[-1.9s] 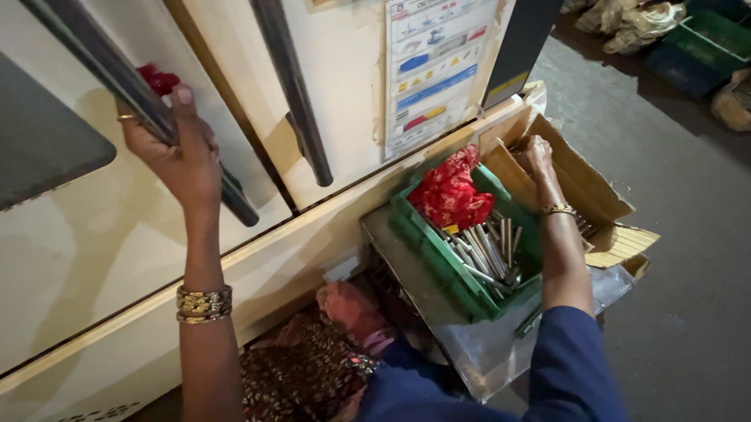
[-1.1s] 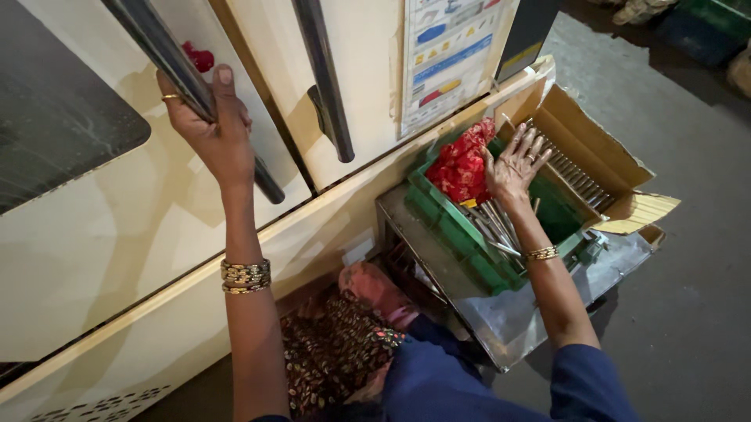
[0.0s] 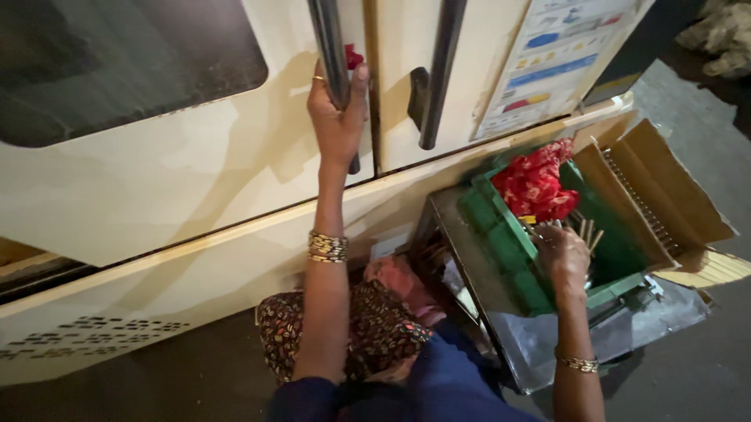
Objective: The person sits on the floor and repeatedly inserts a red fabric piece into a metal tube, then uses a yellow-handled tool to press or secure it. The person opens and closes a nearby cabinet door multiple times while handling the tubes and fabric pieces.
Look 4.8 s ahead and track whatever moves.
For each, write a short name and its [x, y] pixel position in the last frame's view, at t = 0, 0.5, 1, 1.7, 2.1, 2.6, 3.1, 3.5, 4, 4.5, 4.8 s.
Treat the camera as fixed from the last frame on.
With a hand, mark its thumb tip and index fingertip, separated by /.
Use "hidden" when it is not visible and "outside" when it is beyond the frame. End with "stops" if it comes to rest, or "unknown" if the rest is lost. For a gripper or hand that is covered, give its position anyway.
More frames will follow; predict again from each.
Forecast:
cream sliding machine door with window: [188, 123] [182, 110] [168, 108] [152, 119] [143, 117] [133, 137] [120, 152] [91, 160] [87, 157] [72, 154] [70, 151]
steel rod: hidden [562, 235] [548, 156] [522, 137] [572, 210] [571, 213] hidden hidden hidden hidden hidden
left hand: [363, 72]/[353, 56] [369, 63]/[361, 54] [349, 58]/[342, 49] [332, 58]/[325, 49] [326, 58]/[308, 46] [298, 61]/[277, 65] [238, 29]/[222, 34] [208, 19]/[212, 41] [203, 42]/[186, 44] [188, 66]/[177, 74] [192, 77]/[180, 83]
right hand: [530, 235]/[537, 227] [547, 216]/[552, 217] [568, 153]/[567, 150] [561, 129]/[541, 132] [571, 207]/[577, 204] [565, 214]/[573, 206] [531, 150]/[537, 144] [335, 111]/[333, 98] [287, 5]/[283, 11] outside outside

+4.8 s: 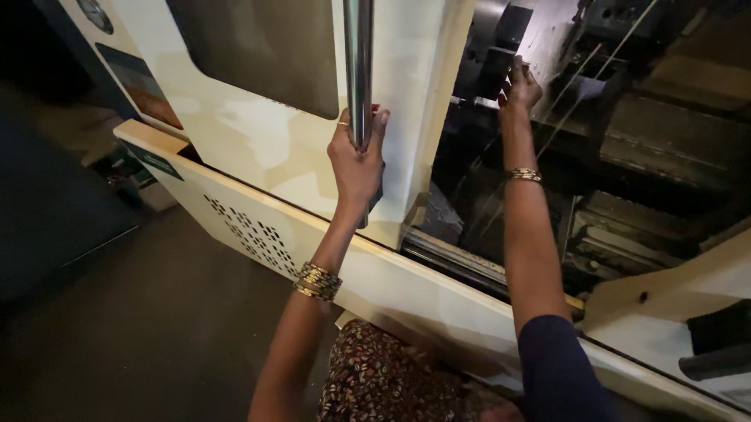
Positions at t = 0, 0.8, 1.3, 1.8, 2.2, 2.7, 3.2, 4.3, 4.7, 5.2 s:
cream sliding machine door with window: [282, 111] [282, 115] [283, 115] [275, 116] [279, 113] [298, 106] [344, 123] [473, 159] [507, 165] [524, 173]
steel rod: [520, 63] [540, 65] [542, 66] [538, 65] [541, 65] hidden hidden hidden hidden hidden
left hand: [385, 114]/[376, 112] [387, 113]/[375, 106] [385, 118]/[371, 108] [378, 115]/[365, 106] [384, 107]/[365, 94] [397, 95]/[389, 109] [464, 102]/[450, 119] [750, 246]/[714, 212] outside outside
right hand: [520, 29]/[512, 40] [546, 29]/[536, 42] [552, 32]/[543, 43] [549, 27]/[540, 38] [547, 27]/[540, 46] [710, 245]/[731, 247] outside outside outside outside

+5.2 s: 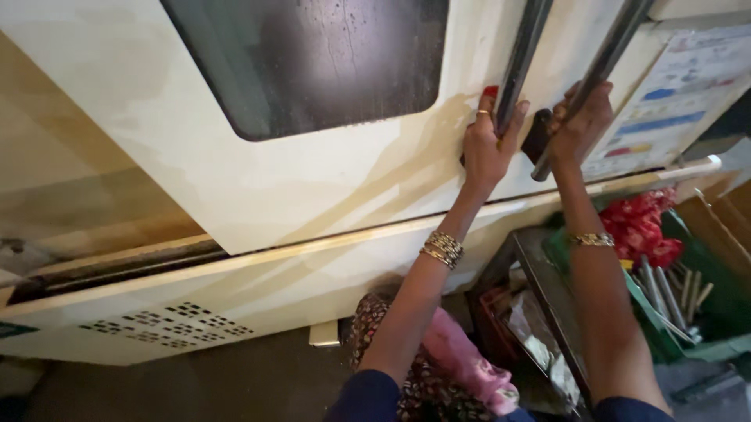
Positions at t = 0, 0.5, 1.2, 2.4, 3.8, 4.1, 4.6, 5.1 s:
cream sliding machine door with window: [329, 129] [313, 151] [335, 146] [324, 147] [317, 148] stops
left hand: [531, 97]/[512, 89] [513, 93]/[469, 68] [516, 153]/[496, 127] [511, 94]/[488, 74] [506, 103]/[489, 77] stops
right hand: [622, 74]/[574, 87] [599, 58]/[551, 71] [545, 64]/[526, 59] [563, 89]/[550, 73] [539, 97]/[556, 81] stops

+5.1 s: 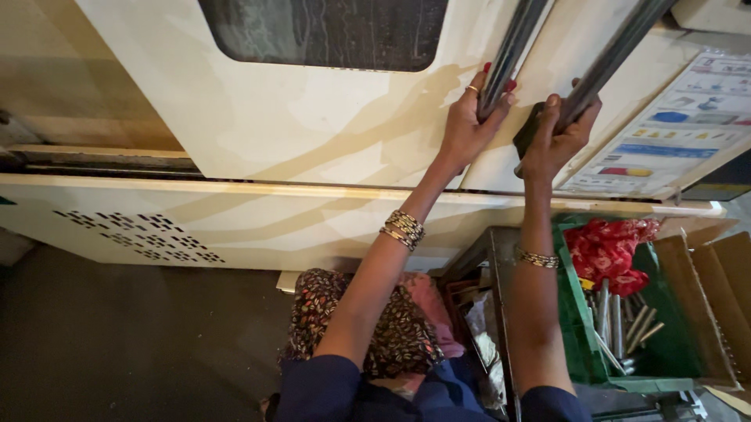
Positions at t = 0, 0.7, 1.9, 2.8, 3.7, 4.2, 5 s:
right hand: [555, 98]/[578, 82] [555, 97]/[578, 82] [553, 96]/[576, 81] [554, 97]/[577, 82] [552, 96]/[576, 80] [559, 90]/[585, 76] [556, 94]/[597, 81]

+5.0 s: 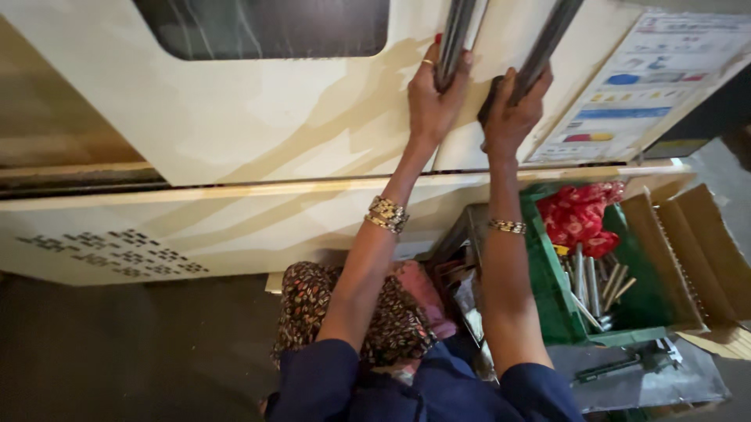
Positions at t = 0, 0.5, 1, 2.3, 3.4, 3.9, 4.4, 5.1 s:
cream sliding machine door with window: [264, 82] [271, 69] [263, 67] [97, 106] [119, 102] [74, 127] [48, 100] [51, 82]
steel rod: [578, 273] [578, 273] [578, 273] [578, 258] [511, 197] [356, 222] [304, 51] outside
left hand: [472, 49]/[460, 41] [471, 46]/[461, 31] [439, 51]/[432, 36] [241, 43]/[243, 41] [177, 47]/[177, 53] [181, 43]/[188, 46] [200, 61]/[201, 63] [202, 75]/[200, 77]
right hand: [512, 64]/[550, 48] [510, 70]/[545, 52] [509, 74]/[547, 56] [569, 233]/[596, 220] [544, 186]/[536, 175] [355, 209]/[347, 203] [335, 39]/[331, 41] outside

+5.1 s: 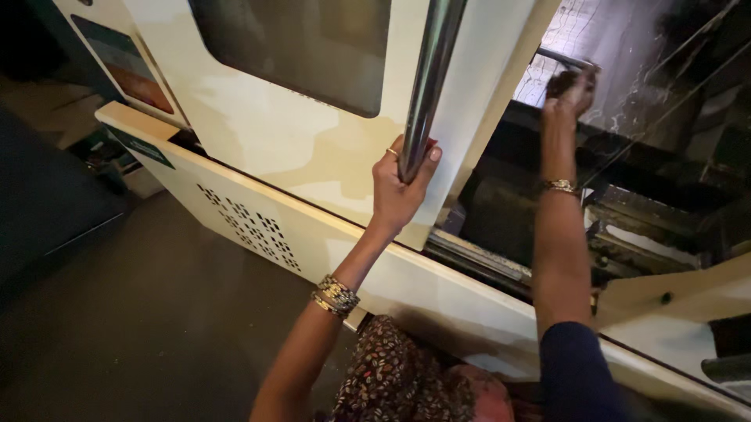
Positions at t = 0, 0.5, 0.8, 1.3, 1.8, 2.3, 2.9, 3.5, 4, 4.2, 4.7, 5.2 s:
cream sliding machine door with window: [323, 111] [319, 116] [314, 116] [316, 120] [318, 120] [320, 115] [321, 120] [401, 137] [477, 164] [509, 175] [502, 173] [490, 180]
steel rod: [575, 82] [566, 75] [545, 73] [543, 53] [540, 49] [541, 47] hidden hidden hidden hidden hidden hidden
steel rod: [562, 57] [552, 55] [545, 53] [559, 71] [556, 71] [544, 74] outside outside [628, 418] [629, 413] [632, 407] [623, 402]
left hand: [439, 150]/[432, 147] [430, 148]/[424, 149] [428, 149]/[422, 150] [429, 150]/[423, 150] [428, 144]/[424, 144] [432, 142]/[427, 142] [454, 126]/[447, 132] [568, 184]/[554, 176] [695, 248]/[684, 219] [747, 270]/[735, 240] [706, 281]/[677, 239] [657, 405]/[637, 361]
right hand: [617, 39]/[597, 42] [616, 34]/[574, 39] [582, 18]/[559, 30] [553, 27]/[556, 22] [526, 47]/[554, 14] [510, 72]/[550, 33] outside outside [608, 419]/[618, 409] [611, 403]/[614, 386] [626, 406]/[626, 385] [622, 405]/[628, 391]

